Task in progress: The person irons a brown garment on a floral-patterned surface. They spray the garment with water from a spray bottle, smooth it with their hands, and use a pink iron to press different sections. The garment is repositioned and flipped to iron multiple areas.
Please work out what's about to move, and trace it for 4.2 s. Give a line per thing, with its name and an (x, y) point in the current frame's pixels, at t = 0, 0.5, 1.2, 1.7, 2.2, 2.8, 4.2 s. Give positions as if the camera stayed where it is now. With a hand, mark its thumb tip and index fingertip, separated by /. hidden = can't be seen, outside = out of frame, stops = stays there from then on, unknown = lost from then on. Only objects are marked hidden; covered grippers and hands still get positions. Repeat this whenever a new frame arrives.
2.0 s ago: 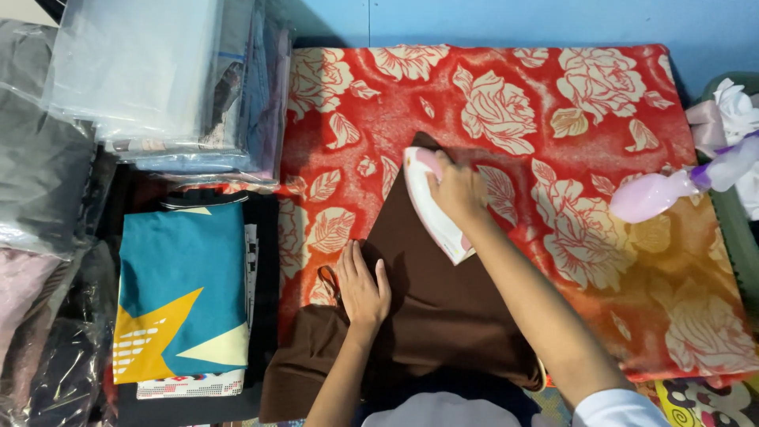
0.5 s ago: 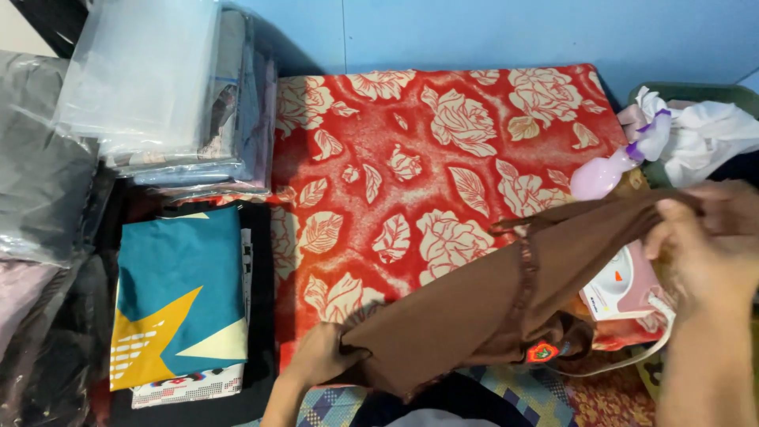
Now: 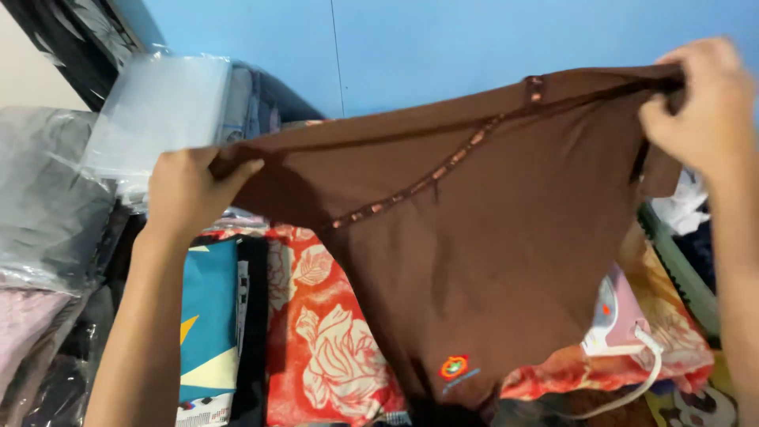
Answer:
brown garment: (486, 219) (405, 0) (392, 189) (382, 190) (382, 189) (386, 194) (388, 219)
pink and white iron: (613, 314) (613, 314) (613, 314) (579, 293) (646, 288) (666, 291) (666, 291)
purple spray bottle: (590, 199) (590, 199) (590, 199) (590, 199) (590, 199) (632, 199) (636, 195)
right hand: (670, 97)/(668, 67) (689, 5)/outside (545, 182)/(559, 167) (595, 302)/(615, 274) (612, 244)/(658, 220) (591, 207)/(645, 213) (618, 193)/(674, 199)

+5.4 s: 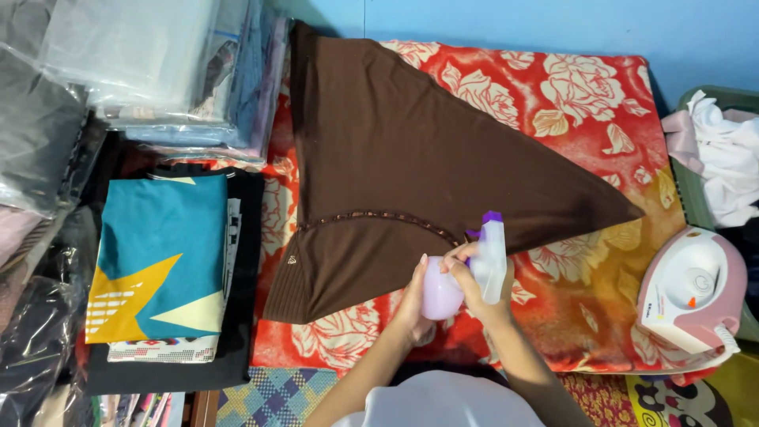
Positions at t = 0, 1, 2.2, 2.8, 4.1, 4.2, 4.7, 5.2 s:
purple spray bottle: (460, 275) (480, 269) (459, 268) (456, 257) (523, 313) (529, 288) (654, 128) (645, 130)
left hand: (431, 254)/(443, 262) (475, 330)/(451, 245) (466, 313)/(442, 260) (457, 320)/(431, 255) (271, 288)/(267, 286) (273, 290)/(268, 288) (273, 301)/(268, 299) (276, 297)/(263, 300)
right hand: (445, 258)/(457, 267) (473, 247)/(478, 259) (451, 254)/(445, 259) (437, 228)/(431, 203) (511, 294)/(510, 269) (519, 265)/(519, 240) (659, 109)/(699, 94) (716, 273)/(751, 277)

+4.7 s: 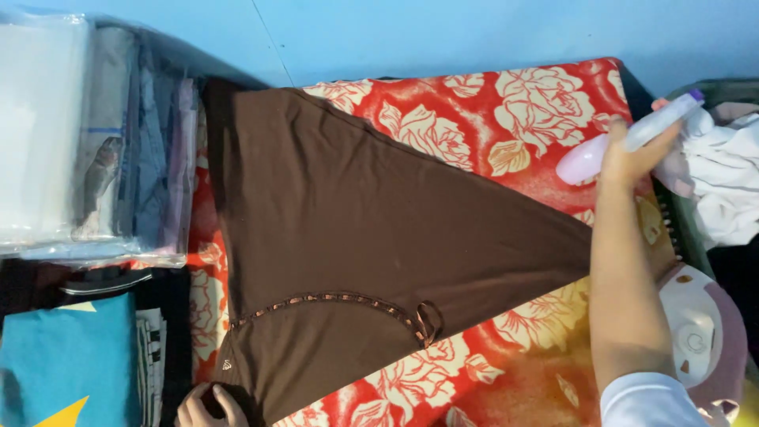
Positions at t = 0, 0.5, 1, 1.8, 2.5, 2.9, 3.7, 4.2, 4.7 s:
pink and white iron: (700, 338) (680, 337) (538, 357) (281, 418) outside outside (255, 418) outside (303, 367)
left hand: (215, 383)/(209, 382) (223, 372)/(210, 377) (233, 357)/(222, 367) (229, 366)/(220, 369) (223, 369)/(216, 368) stops
right hand: (620, 123)/(662, 105) (702, 296)/(742, 296) (576, 330)/(582, 304) (293, 380)/(290, 356) (289, 413)/(282, 387) (292, 397)/(286, 366) (261, 363)/(267, 333) (279, 410)/(275, 372) (300, 313)/(309, 287)

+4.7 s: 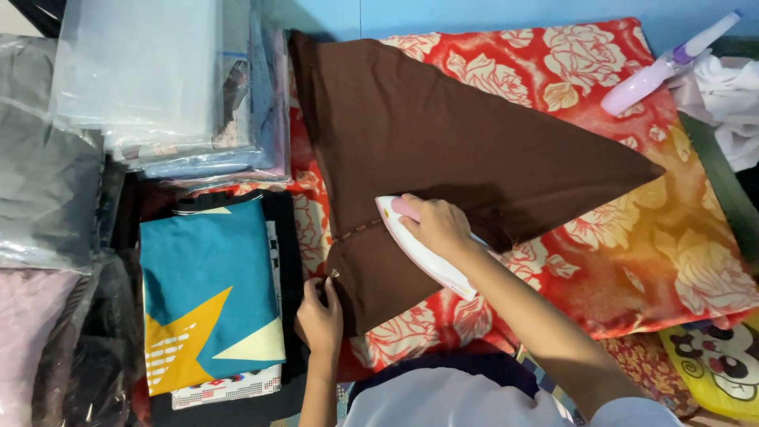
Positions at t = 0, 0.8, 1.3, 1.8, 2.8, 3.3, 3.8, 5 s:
pink and white iron: (433, 244) (539, 258) (570, 178) (594, 174) (637, 169) (613, 162) (585, 166) (547, 157)
left hand: (329, 280)/(321, 282) (337, 284)/(323, 283) (466, 247)/(434, 221) (474, 253)/(435, 223) (469, 252)/(432, 220) (470, 252)/(434, 220) stops
right hand: (405, 220)/(407, 201) (522, 240)/(510, 218) (550, 151)/(542, 142) (576, 151)/(587, 161) (629, 124)/(638, 142) (600, 129)/(609, 138) (559, 163)/(567, 144) (518, 145)/(529, 129)

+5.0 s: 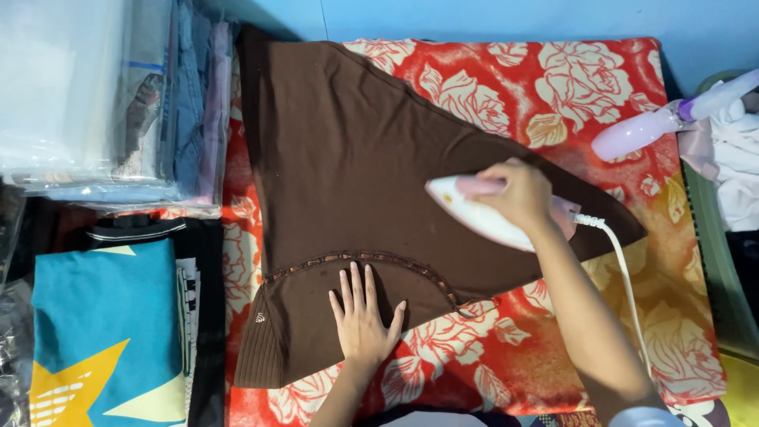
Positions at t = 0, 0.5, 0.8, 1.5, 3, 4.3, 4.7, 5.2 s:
pink and white iron: (498, 212) (479, 218) (491, 186) (461, 224) (333, 233) (349, 287) (361, 298) (408, 278)
left hand: (404, 306)/(366, 269) (403, 303)/(366, 267) (404, 303)/(368, 267) (402, 303)/(365, 267) (315, 298)/(261, 274) (280, 300)/(264, 270) stops
right hand: (468, 194)/(484, 177) (451, 207)/(459, 185) (464, 156)/(481, 141) (436, 216)/(446, 193) (313, 234)/(314, 214) (323, 285)/(330, 269) (335, 301)/(336, 282) (381, 252)/(391, 237)

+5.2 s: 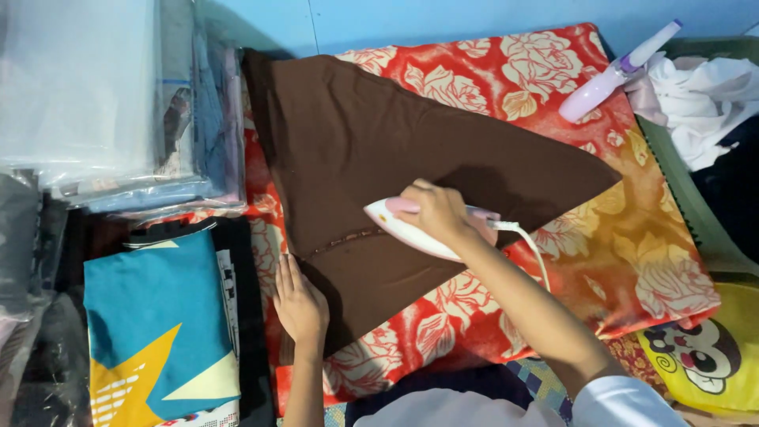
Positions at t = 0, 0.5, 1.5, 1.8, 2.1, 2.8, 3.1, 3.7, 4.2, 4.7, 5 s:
brown garment: (391, 190) (391, 190) (404, 174) (394, 177) (412, 185) (432, 288) (417, 273) (417, 259) stops
pink and white iron: (429, 228) (505, 228) (676, 223) (676, 223) (676, 223) (676, 223) (676, 223) (674, 241) (381, 281) (367, 269) (393, 263)
left hand: (304, 282)/(289, 255) (304, 283)/(287, 257) (291, 287)/(280, 312) (291, 293)/(283, 319) (291, 307)/(284, 334) (301, 416)/outside (305, 408)/(291, 421) (380, 332)/(344, 312) (357, 317)/(317, 296) (352, 316)/(310, 298) (353, 308)/(310, 293)
right hand: (398, 217)/(405, 203) (476, 211)/(487, 198) (615, 167)/(615, 154) (590, 162)/(600, 162) (646, 152)/(652, 155) (727, 278)/(733, 283) (630, 257)/(635, 250) (676, 227)/(689, 224) (392, 276)/(388, 255) (379, 266)/(374, 247) (401, 264)/(400, 240)

